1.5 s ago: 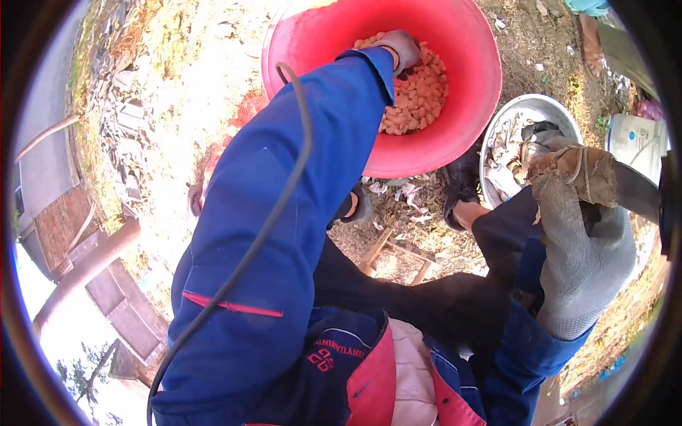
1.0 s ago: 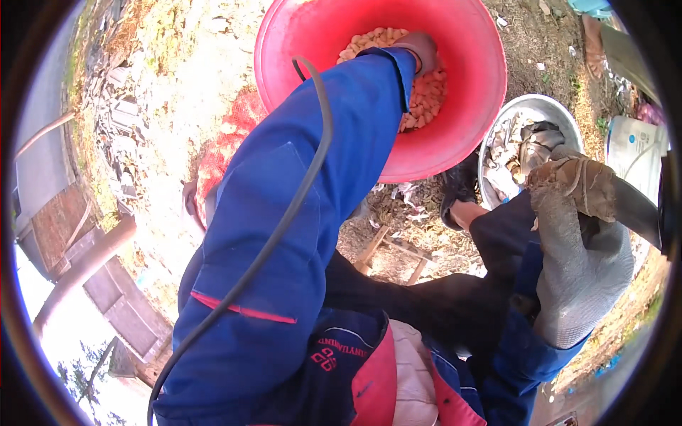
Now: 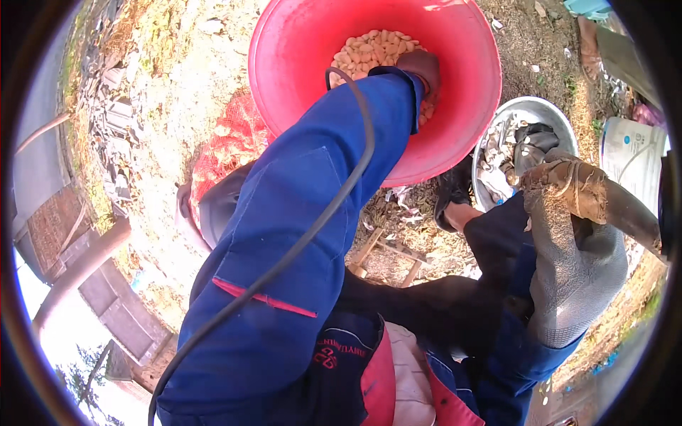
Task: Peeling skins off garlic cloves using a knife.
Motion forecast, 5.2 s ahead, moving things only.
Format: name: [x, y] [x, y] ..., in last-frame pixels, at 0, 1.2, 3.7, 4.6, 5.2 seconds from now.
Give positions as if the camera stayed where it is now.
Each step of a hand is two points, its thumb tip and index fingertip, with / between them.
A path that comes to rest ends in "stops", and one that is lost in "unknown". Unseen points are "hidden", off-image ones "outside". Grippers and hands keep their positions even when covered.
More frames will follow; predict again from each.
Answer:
knife with cloth-wrapped handle: [597, 196] [597, 206] [558, 153] [222, 42] [383, 84]
garlic bulb: hidden hidden hidden [475, 189] [437, 117]
left hand: [433, 80]/[425, 77] [428, 77]/[425, 73] [173, 2]/[167, 9] outside/[305, 14] [436, 140]/[433, 94]
right hand: [528, 197]/[557, 184] [544, 199]/[555, 181] [514, 175]/[530, 166] [524, 116]/[456, 120] [473, 132]/[442, 83]

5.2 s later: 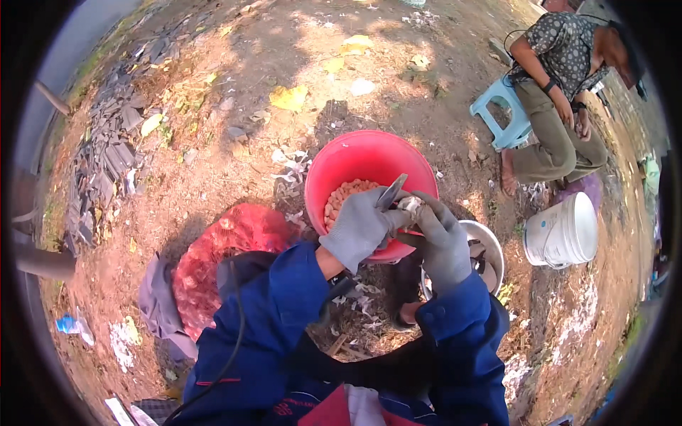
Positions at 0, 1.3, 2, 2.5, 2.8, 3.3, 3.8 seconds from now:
garlic bulb: [410, 209] [411, 212] [410, 225] [416, 219] [410, 215] [412, 212] hidden
left hand: [410, 217]/[407, 202] [402, 192]/[402, 205] [410, 211]/[401, 210] [409, 205]/[401, 203] [407, 198]/[399, 198] [406, 201]/[392, 205] [403, 192]/[393, 203]
right hand: [426, 207]/[412, 196] [418, 221]/[423, 203] [418, 225]/[423, 210] [423, 212]/[422, 206] [427, 207]/[423, 201] [420, 205]/[416, 198] [424, 201]/[418, 197]

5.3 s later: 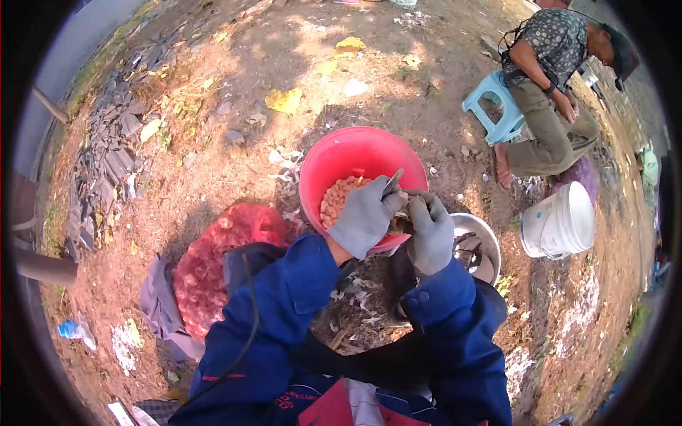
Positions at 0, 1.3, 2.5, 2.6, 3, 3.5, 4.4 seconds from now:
knife with cloth-wrapped handle: [390, 186] [393, 192] [384, 185] [385, 186] [382, 186] [376, 185] [366, 176]
garlic bulb: [403, 213] [408, 221] [407, 221] [407, 222] [407, 223] [404, 222] [412, 224]
garlic clove: hidden [406, 201] [409, 199] [409, 200] [404, 205] [396, 207] [390, 194]
left hand: [402, 198]/[393, 197] [403, 203]/[400, 194] [398, 197]/[397, 197] [398, 197]/[398, 197] [398, 199]/[397, 199] [395, 197]/[396, 204] [389, 185]/[390, 192]
right hand: [415, 199]/[407, 195] [417, 203]/[413, 203] [416, 199]/[406, 204] [418, 199]/[407, 203] [415, 202]/[405, 210] [414, 201]/[408, 194] [416, 206]/[407, 200]

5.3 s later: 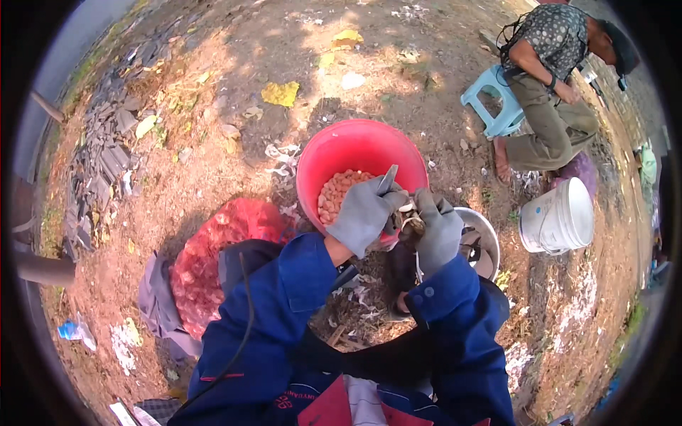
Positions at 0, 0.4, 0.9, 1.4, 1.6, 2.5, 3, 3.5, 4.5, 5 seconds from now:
knife with cloth-wrapped handle: [387, 182] [392, 188] [383, 187] [370, 179] [368, 179] [362, 173] [387, 186] [367, 234] [353, 314] [361, 300]
garlic bulb: [412, 224] [412, 226] [413, 227] [415, 222] [407, 223] [410, 228] [412, 230] [405, 278] [408, 341] [406, 350]
garlic clove: [406, 207] [410, 204] [410, 208] [401, 193] [399, 201] [392, 187] [414, 194] [399, 240] [389, 335] [399, 321]
left hand: [403, 195]/[401, 196] [411, 204]/[404, 203] [405, 205]/[404, 207] [394, 193]/[394, 193] [394, 193]/[393, 196] [388, 182]/[389, 180] [402, 194]/[402, 190] [391, 243]/[392, 236] [388, 328]/[390, 321] [392, 313]/[395, 309]
right hand: [423, 191]/[416, 202] [424, 190]/[418, 203] [420, 197]/[414, 193] [422, 193]/[409, 194] [412, 194]/[402, 195] [406, 201]/[408, 189] [414, 203]/[408, 200] [410, 255]/[405, 245] [425, 322]/[423, 311] [410, 326]/[398, 324]

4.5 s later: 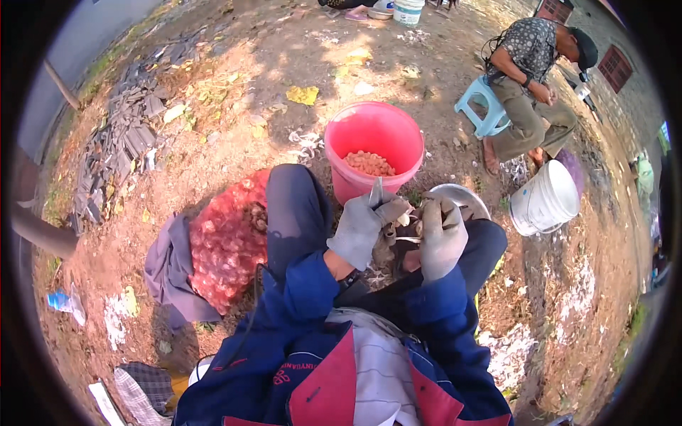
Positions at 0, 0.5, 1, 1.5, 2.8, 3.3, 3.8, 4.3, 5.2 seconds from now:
knife with cloth-wrapped handle: [375, 197] [380, 197] [363, 199] [352, 182] [389, 127] [396, 133] [410, 144] [381, 122] [410, 144]
garlic bulb: [419, 231] [418, 244] [427, 200] [403, 167] [406, 140] [407, 143] [417, 143] [404, 136] [417, 146]
garlic clove: [404, 218] [410, 215] [420, 176] hidden hidden hidden hidden hidden hidden
left hand: [402, 207]/[404, 207] [404, 204]/[406, 207] [386, 215]/[384, 208] [373, 195]/[368, 181] [403, 131]/[402, 139] [407, 134]/[405, 131] [414, 137]/[413, 134] [400, 121]/[399, 123] [410, 143]/[410, 139]
right hand: [431, 203]/[428, 204] [419, 216]/[409, 220] [426, 173]/[416, 180] [403, 142]/[396, 149] [421, 132]/[411, 138] [416, 136]/[407, 148] [418, 137]/[411, 142] [414, 135]/[404, 136] [416, 142]/[412, 135]

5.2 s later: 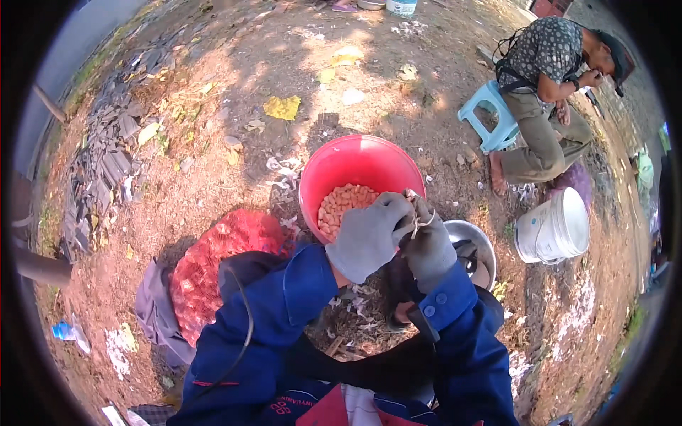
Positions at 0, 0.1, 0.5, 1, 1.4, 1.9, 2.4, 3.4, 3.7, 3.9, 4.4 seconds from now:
knife with cloth-wrapped handle: [404, 222] [400, 219] [386, 210] [377, 203] [367, 195] [360, 189] [370, 195] [364, 182] [376, 196] [385, 202] [371, 193]
garlic bulb: [412, 218] [412, 228] [406, 239] [407, 238] [398, 235] [403, 237] hidden hidden hidden hidden hidden
left hand: [403, 221]/[404, 213] [405, 232]/[406, 223] [404, 220]/[398, 203] [400, 211]/[398, 201] [392, 201]/[395, 205] [383, 192]/[386, 201] [386, 197]/[389, 199] [382, 183]/[380, 187] [394, 203]/[395, 199] [397, 212]/[392, 211] [391, 197]/[387, 203]
right hand: [412, 210]/[406, 194] [398, 226]/[400, 199] [408, 209]/[398, 210] [414, 199]/[406, 212] [404, 203]/[407, 214] [405, 205]/[399, 210] [393, 217]/[399, 210] [399, 212]/[410, 209] [399, 215]/[408, 207] [397, 218]/[405, 208] [399, 214]/[403, 203]

